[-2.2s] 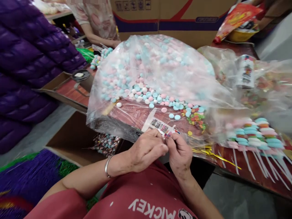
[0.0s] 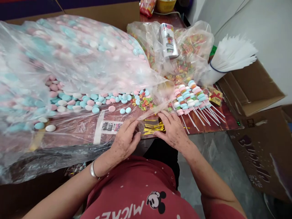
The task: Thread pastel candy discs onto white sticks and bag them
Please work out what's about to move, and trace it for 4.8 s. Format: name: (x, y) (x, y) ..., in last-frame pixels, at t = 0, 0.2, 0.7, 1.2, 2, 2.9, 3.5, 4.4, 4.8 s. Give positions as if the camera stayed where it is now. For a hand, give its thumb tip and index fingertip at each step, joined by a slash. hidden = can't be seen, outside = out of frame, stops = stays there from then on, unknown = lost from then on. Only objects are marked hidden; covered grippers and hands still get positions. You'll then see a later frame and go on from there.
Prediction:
bunch of gold twist ties: (154, 127) (152, 127) (149, 125) (157, 121) (145, 125) (144, 122) stops
clear printed candy sleeve: (112, 127) (112, 127) (112, 127) (112, 127) (112, 127) (112, 127) (112, 127) (117, 126) (124, 128)
gold twist tie: (186, 128) (186, 128) (186, 128) (186, 128) hidden (174, 127) (145, 115) hidden hidden
left hand: (138, 132)/(143, 121) (133, 128)/(139, 119) (132, 128)/(138, 119) (132, 129)/(139, 120) (123, 134)/(131, 130) (116, 130)/(116, 124) (117, 126)/(117, 127) (113, 122)/(115, 124) (119, 131)/(120, 137)
right hand: (155, 131)/(157, 114) (153, 129)/(154, 115) (155, 122)/(154, 123) (165, 116)/(161, 119) (148, 119)/(145, 118) (179, 126)/(178, 131) (151, 117)/(146, 114) (127, 126)/(122, 115) (127, 128)/(132, 135)

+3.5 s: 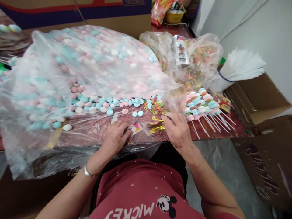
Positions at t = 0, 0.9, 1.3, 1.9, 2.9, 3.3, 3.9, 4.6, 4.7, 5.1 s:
clear printed candy sleeve: (132, 129) (133, 129) (140, 132) (145, 136) (139, 137) (132, 139) (130, 139) (131, 143) (131, 142) (134, 144)
pastel candy skewer with white end discs: hidden hidden hidden hidden (207, 110) (172, 128) (159, 132) (154, 136) (152, 136) (150, 137)
left hand: (130, 129)/(129, 130) (130, 125)/(131, 128) (137, 134)/(137, 140) (144, 139)/(144, 145) (140, 138)/(141, 142) (134, 139)/(133, 142) (130, 139)/(127, 145) (131, 145)/(130, 147) (131, 145)/(130, 147) (135, 151)/(139, 147)
right hand: (165, 122)/(160, 118) (143, 129)/(140, 119) (147, 132)/(149, 139) (156, 135)/(158, 143) (213, 118)/(209, 117) (197, 133)/(191, 128) (183, 132)/(176, 131) (177, 130)/(170, 130) (176, 131)/(169, 132) (171, 131)/(166, 134)

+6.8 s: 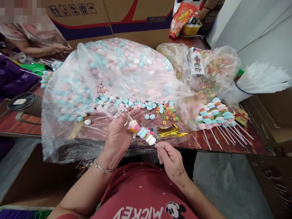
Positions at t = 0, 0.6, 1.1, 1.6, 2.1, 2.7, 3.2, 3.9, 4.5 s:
clear printed candy sleeve: (122, 116) (128, 114) (129, 112) (130, 115) (133, 117) (132, 123) (133, 123) (138, 122) (129, 119)
left hand: (129, 112)/(133, 109) (136, 107)/(137, 110) (138, 109)/(137, 112) (140, 112)/(139, 116) (141, 115)/(143, 119) (135, 106)/(134, 113) (131, 107)/(134, 115) (147, 116)/(145, 121) (136, 111)/(135, 114)
right hand: (159, 147)/(155, 150) (151, 152)/(148, 157) (154, 151)/(151, 160) (156, 150)/(150, 156) (160, 146)/(154, 150) (158, 145)/(153, 150) (159, 144)/(155, 147) (155, 147)/(151, 152) (153, 151)/(149, 158)

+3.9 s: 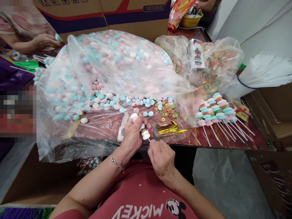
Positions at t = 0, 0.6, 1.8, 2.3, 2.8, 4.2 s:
clear printed candy sleeve: (136, 120) (126, 117) (134, 119) (131, 121) (132, 122) (129, 128)
pastel candy skewer with white end discs: (142, 127) (137, 132) (140, 129) (139, 128) (138, 128) (131, 129)
left hand: (145, 113)/(143, 118) (133, 108)/(132, 112) (140, 108)/(137, 113) (131, 104)/(130, 113) (136, 106)/(135, 114) (124, 106)/(126, 112)
right hand: (154, 144)/(149, 149) (151, 149)/(148, 156) (152, 144)/(150, 149) (156, 144)/(152, 147) (153, 142)/(150, 146) (148, 142)/(146, 147)

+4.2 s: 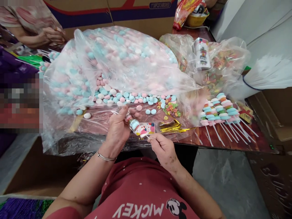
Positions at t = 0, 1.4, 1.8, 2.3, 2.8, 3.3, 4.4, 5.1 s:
clear printed candy sleeve: (133, 124) (128, 123) (128, 120) (129, 142) (125, 154) (145, 153) (147, 141) (146, 142)
pastel candy skewer with white end discs: (135, 125) (131, 126) (128, 122) (130, 142) (125, 154) (145, 153) (147, 141) (146, 142)
left hand: (129, 102)/(130, 108) (136, 111)/(130, 118) (139, 120)/(132, 119) (120, 124)/(116, 121) (144, 148)/(137, 154) (152, 161)/(145, 164) (158, 128)/(153, 131) (156, 127)/(151, 129)
right hand: (151, 140)/(149, 145) (147, 139)/(143, 140) (139, 136)/(136, 127) (146, 143)/(145, 144) (148, 142)/(147, 141) (151, 155)/(153, 158) (164, 121)/(160, 125) (157, 131)/(156, 134)

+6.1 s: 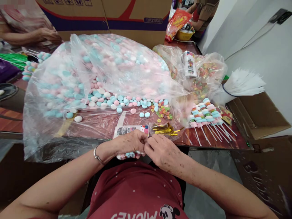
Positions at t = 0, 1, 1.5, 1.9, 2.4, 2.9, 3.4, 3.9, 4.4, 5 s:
clear printed candy sleeve: (130, 155) (122, 123) hidden hidden hidden hidden hidden hidden hidden hidden
pastel candy skewer with white end discs: (130, 155) (122, 123) hidden hidden hidden hidden hidden hidden hidden hidden
gold twist tie: (146, 144) (116, 139) hidden hidden hidden hidden hidden hidden hidden hidden
clear printed candy sleeve: (132, 130) (132, 130) (132, 130) (128, 129) (135, 128) (144, 145) (159, 145) (156, 147) (143, 138) (136, 142)
pastel candy skewer with blue end discs: hidden hidden hidden hidden hidden hidden hidden (215, 118) (182, 130) (169, 138)
left hand: (145, 153)/(148, 153) (112, 134)/(120, 145) unknown
right hand: (148, 148)/(147, 149) (120, 139)/(117, 144) (143, 126)/(142, 128) (142, 123)/(144, 127) (146, 129)/(146, 120) (153, 137)/(156, 147) (173, 135)/(170, 133) (223, 127)/(220, 129) (214, 138)/(208, 135) (198, 139)/(190, 137)

